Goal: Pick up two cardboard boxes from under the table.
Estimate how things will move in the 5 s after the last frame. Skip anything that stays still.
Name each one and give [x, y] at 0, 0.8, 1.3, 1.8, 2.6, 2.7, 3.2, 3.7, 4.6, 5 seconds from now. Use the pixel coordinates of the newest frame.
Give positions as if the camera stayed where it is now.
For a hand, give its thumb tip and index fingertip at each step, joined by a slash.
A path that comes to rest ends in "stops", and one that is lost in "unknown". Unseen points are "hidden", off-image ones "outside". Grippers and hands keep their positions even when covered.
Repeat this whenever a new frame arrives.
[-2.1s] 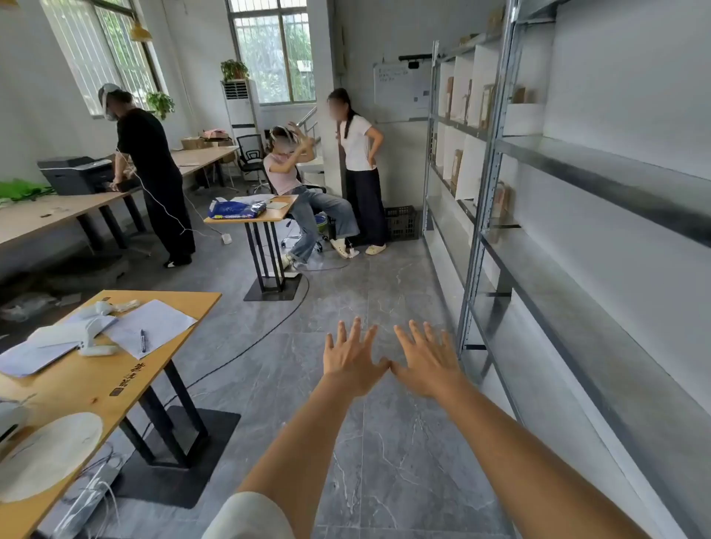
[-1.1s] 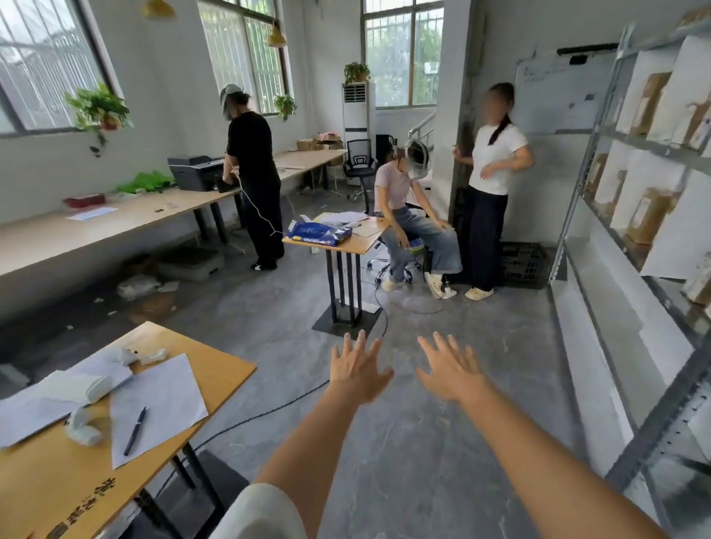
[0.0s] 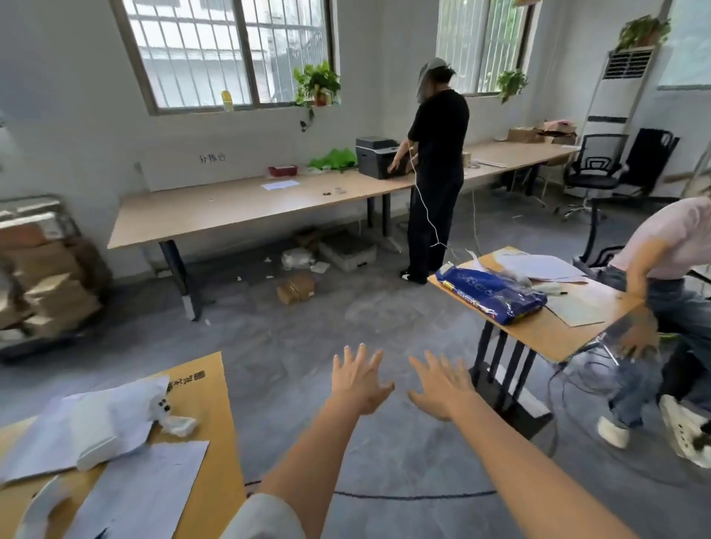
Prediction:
narrow cardboard box with white label and pink note: [288, 293] [288, 293] [288, 293] [288, 293] [288, 293] [288, 293] [289, 293] [290, 299] [286, 248] [290, 222]
left hand: [392, 378]/[378, 346] [362, 257]/[349, 249] [339, 226]/[328, 222] [310, 218]/[302, 216] [288, 226]/[282, 227] [288, 233]/[283, 234] [285, 287]/[281, 288] [286, 293]/[284, 297] [281, 236]/[276, 244] [290, 209]/[284, 215]
right hand: [406, 386]/[411, 351] [370, 254]/[368, 241] [349, 226]/[347, 218] [320, 215]/[318, 210] [296, 225]/[296, 224] [295, 232]/[294, 231] [288, 283]/[290, 283] [292, 291]/[294, 292] [291, 234]/[291, 236] [291, 207]/[295, 214]

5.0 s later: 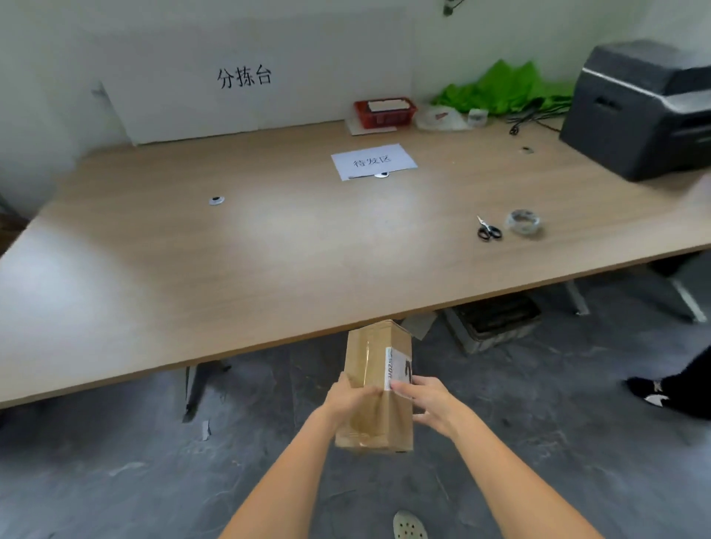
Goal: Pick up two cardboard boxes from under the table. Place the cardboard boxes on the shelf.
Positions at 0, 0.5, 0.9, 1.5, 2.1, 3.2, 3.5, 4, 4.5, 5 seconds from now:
narrow cardboard box with white label and pink note: [377, 387] [534, 501] outside hidden hidden hidden hidden hidden hidden hidden
left hand: [385, 385]/[361, 377] [575, 528]/[541, 506] unknown
right hand: [388, 385]/[398, 379] [611, 533]/[585, 511] unknown

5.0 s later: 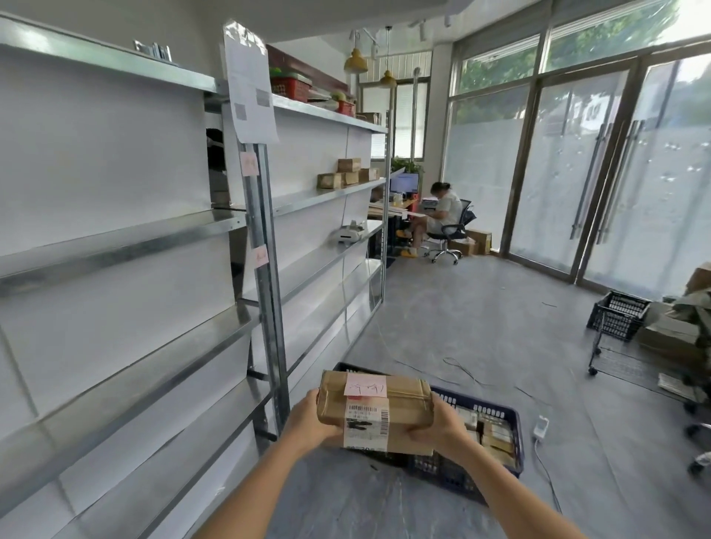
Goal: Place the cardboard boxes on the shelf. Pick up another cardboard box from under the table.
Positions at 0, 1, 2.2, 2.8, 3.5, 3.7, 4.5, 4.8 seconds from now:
narrow cardboard box with white label and pink note: [374, 411] [321, 245] [213, 203] [224, 201] hidden hidden hidden hidden
left hand: [349, 432]/[333, 397] [310, 258]/[294, 248] [190, 220]/[166, 215] [184, 249]/[152, 238] outside unknown
right hand: [404, 437]/[418, 399] [333, 256]/[337, 244] [223, 208]/[223, 203] [231, 236]/[218, 219] outside unknown

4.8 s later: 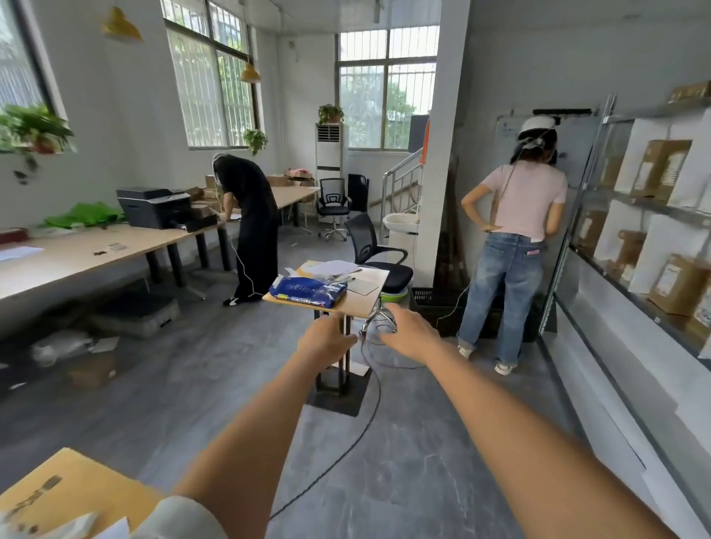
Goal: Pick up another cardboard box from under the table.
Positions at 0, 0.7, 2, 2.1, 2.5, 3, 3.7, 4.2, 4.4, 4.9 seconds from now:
left hand: [355, 334]/[344, 313] [302, 279]/[292, 269] [180, 251]/[163, 248] [166, 249]/[150, 246] [121, 249]/[106, 246] [81, 246]/[65, 246] [56, 264]/[44, 265] [58, 289]/[49, 293] [65, 309]/[55, 314] [79, 362]/[69, 368]
right hand: [378, 334]/[384, 304] [320, 268]/[321, 255] [199, 241]/[195, 234] [185, 241]/[181, 234] [139, 239]/[135, 232] [101, 237]/[96, 232] [70, 256]/[68, 255] [77, 282]/[77, 283] [81, 304]/[82, 304] [94, 350]/[97, 346]

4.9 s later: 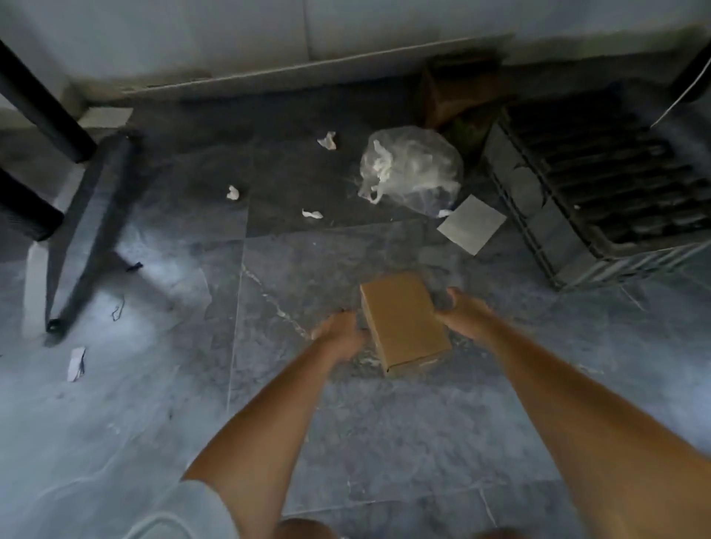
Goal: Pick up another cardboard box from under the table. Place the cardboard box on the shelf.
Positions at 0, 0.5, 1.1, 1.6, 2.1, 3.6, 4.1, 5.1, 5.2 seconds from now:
wide cardboard box with pink note: [403, 322] [404, 324] [447, 306] outside hidden hidden hidden hidden hidden
left hand: [373, 330]/[353, 312] [391, 323]/[373, 304] [434, 297]/[413, 275] unknown
right hand: [430, 311]/[446, 284] [417, 319]/[435, 300] [502, 286]/[503, 283] unknown

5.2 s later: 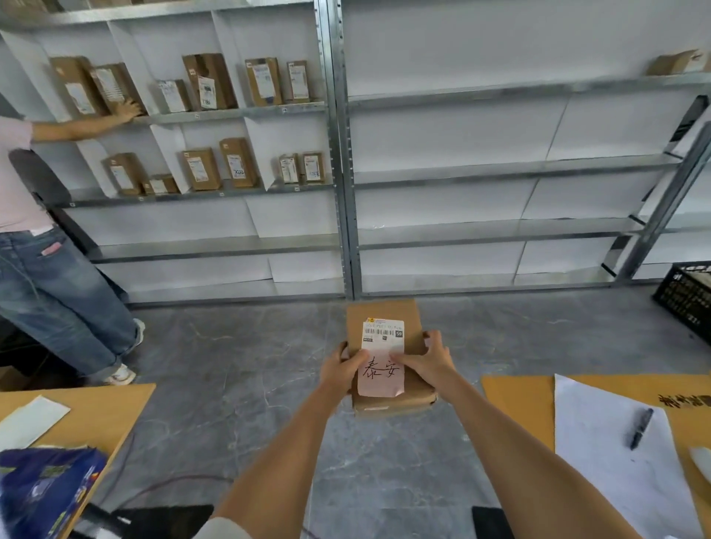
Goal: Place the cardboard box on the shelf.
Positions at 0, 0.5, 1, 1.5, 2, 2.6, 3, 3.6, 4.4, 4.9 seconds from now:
wide cardboard box with pink note: [389, 356] [398, 287] [419, 226] [478, 204] [533, 187] [608, 174] [672, 175] outside outside outside
left hand: [366, 353]/[357, 346] [378, 274]/[370, 262] [403, 221]/[402, 211] [466, 194]/[465, 188] [522, 177]/[523, 174] [600, 163]/[601, 159] [666, 153]/[659, 154] outside/[710, 160] outside [710, 136]/[689, 135]
right hand: [389, 356]/[417, 337] [405, 274]/[422, 270] [422, 221]/[442, 218] [482, 199]/[493, 206] [539, 182]/[548, 186] [615, 169]/[630, 177] [698, 169]/[697, 178] outside outside outside

